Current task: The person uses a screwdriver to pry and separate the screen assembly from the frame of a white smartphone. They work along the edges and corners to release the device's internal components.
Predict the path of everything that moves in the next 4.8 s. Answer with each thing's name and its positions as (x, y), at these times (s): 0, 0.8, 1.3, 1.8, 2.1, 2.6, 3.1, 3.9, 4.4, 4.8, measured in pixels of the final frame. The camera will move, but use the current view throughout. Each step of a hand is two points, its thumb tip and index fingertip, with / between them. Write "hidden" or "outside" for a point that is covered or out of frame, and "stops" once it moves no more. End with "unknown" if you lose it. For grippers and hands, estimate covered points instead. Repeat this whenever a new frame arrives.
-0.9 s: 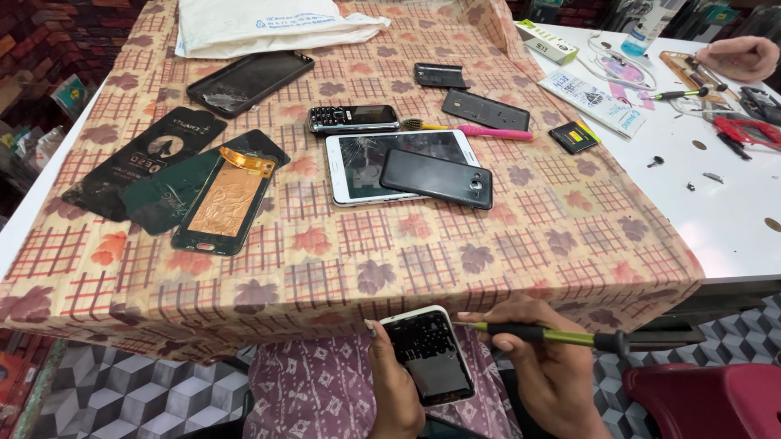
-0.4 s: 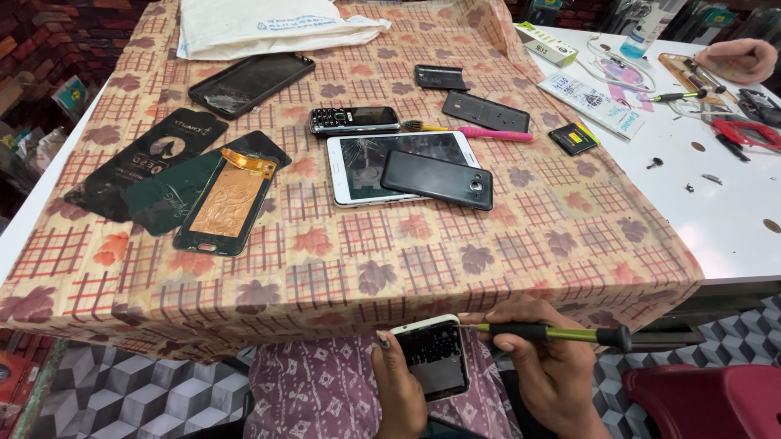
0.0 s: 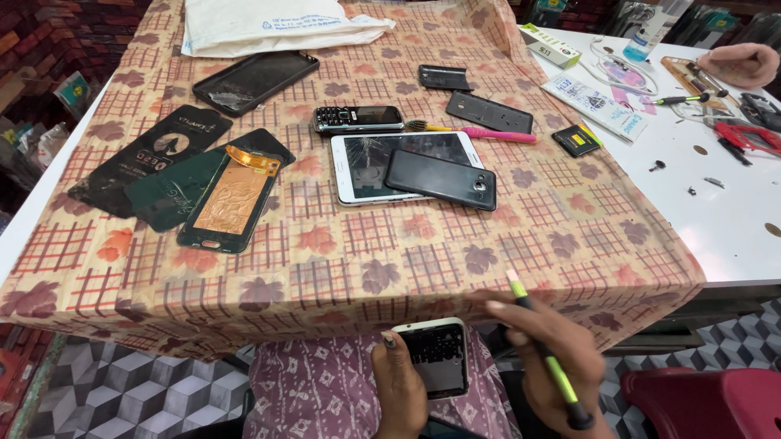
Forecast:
white smartphone frame: (433, 359) (459, 363) (452, 359) (455, 359) (452, 357) (458, 360) (462, 363) (461, 322) (490, 359) (485, 395)
green and black screwdriver: (544, 345) (539, 333) (514, 338) (502, 343) (510, 351) (520, 375) (528, 390) (573, 345) (614, 346) (572, 365)
left hand: (390, 328)/(404, 367) (424, 326)/(437, 348) (405, 317)/(431, 331) (428, 334)/(443, 345) (420, 333)/(442, 342) (418, 342)/(443, 351) (423, 354)/(445, 355) (382, 338)/(400, 330) (400, 357)/(446, 369) (440, 388)/(459, 391)
right hand: (501, 324)/(488, 305) (487, 330)/(497, 320) (473, 316)/(484, 317) (465, 317)/(488, 328) (467, 324)/(495, 335) (472, 346)/(504, 356) (482, 360)/(513, 368) (509, 308)/(556, 322) (556, 310)/(597, 330) (512, 335)/(550, 351)

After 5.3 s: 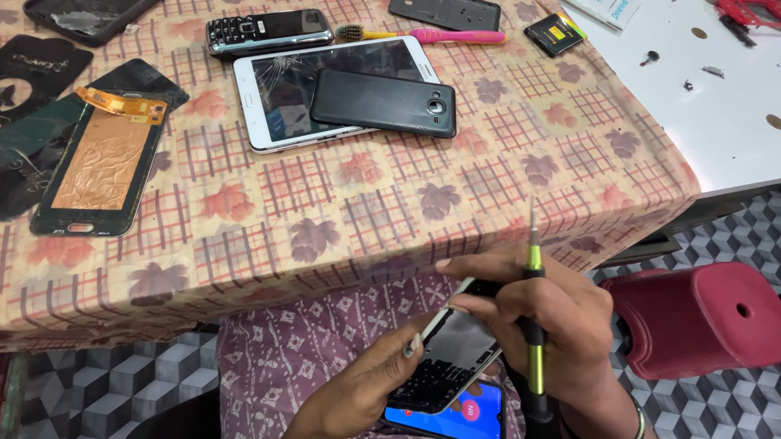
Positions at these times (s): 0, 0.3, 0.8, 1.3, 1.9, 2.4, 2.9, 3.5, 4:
white smartphone frame: (450, 351) (437, 321) (433, 323) (361, 297) (330, 289) (320, 293) (293, 299) (303, 296) (299, 295)
green and black screwdriver: (535, 323) (560, 305) (544, 308) (518, 313) (490, 337) (475, 386) (449, 389) (443, 382) (411, 378)
left hand: (408, 342)/(433, 324) (381, 325)/(429, 278) (374, 324)/(436, 275) (295, 299)/(387, 264) (264, 300)/(345, 243) (246, 299)/(335, 241) (215, 313)/(286, 240) (232, 316)/(301, 244) (226, 318)/(293, 246)
right hand: (451, 297)/(509, 305) (483, 274)/(531, 289) (472, 278)/(520, 293) (446, 287)/(495, 295) (421, 351)/(461, 319) (418, 404)/(435, 367) (414, 389)/(418, 370) (411, 376)/(424, 361) (406, 360)/(410, 351)

